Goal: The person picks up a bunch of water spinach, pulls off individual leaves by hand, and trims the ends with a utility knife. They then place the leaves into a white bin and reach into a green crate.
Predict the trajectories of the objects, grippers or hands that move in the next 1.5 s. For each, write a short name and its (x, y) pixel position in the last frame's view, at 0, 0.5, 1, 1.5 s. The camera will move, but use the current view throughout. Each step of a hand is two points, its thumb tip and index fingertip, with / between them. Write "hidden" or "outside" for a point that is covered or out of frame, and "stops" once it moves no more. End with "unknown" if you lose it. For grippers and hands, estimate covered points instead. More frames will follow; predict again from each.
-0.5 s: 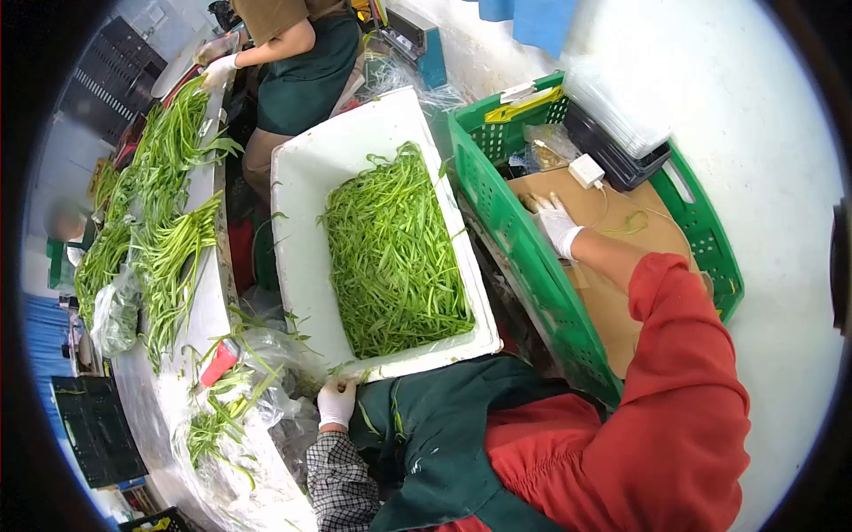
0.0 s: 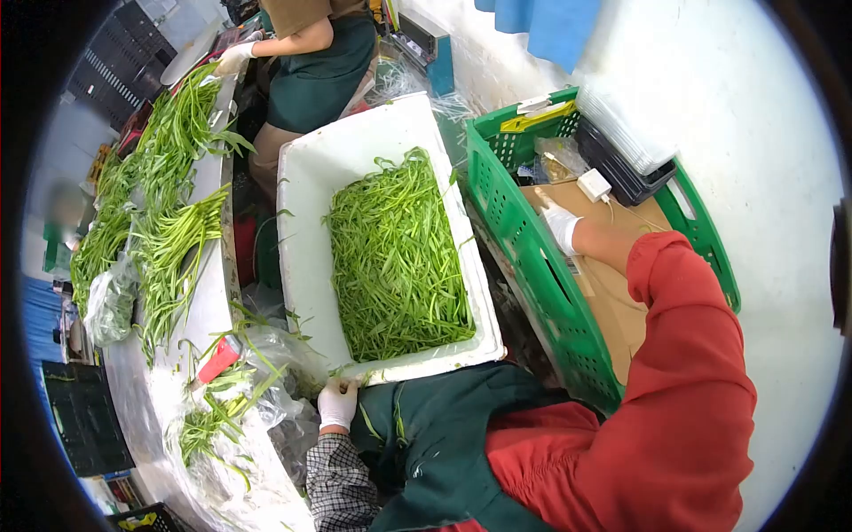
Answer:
brown cardboard sheet: (615, 277) (608, 260) (604, 263) (625, 268)
right hand: (545, 253)/(520, 231) (535, 246)/(512, 239) (532, 245)/(515, 236) (621, 193)/(619, 198)

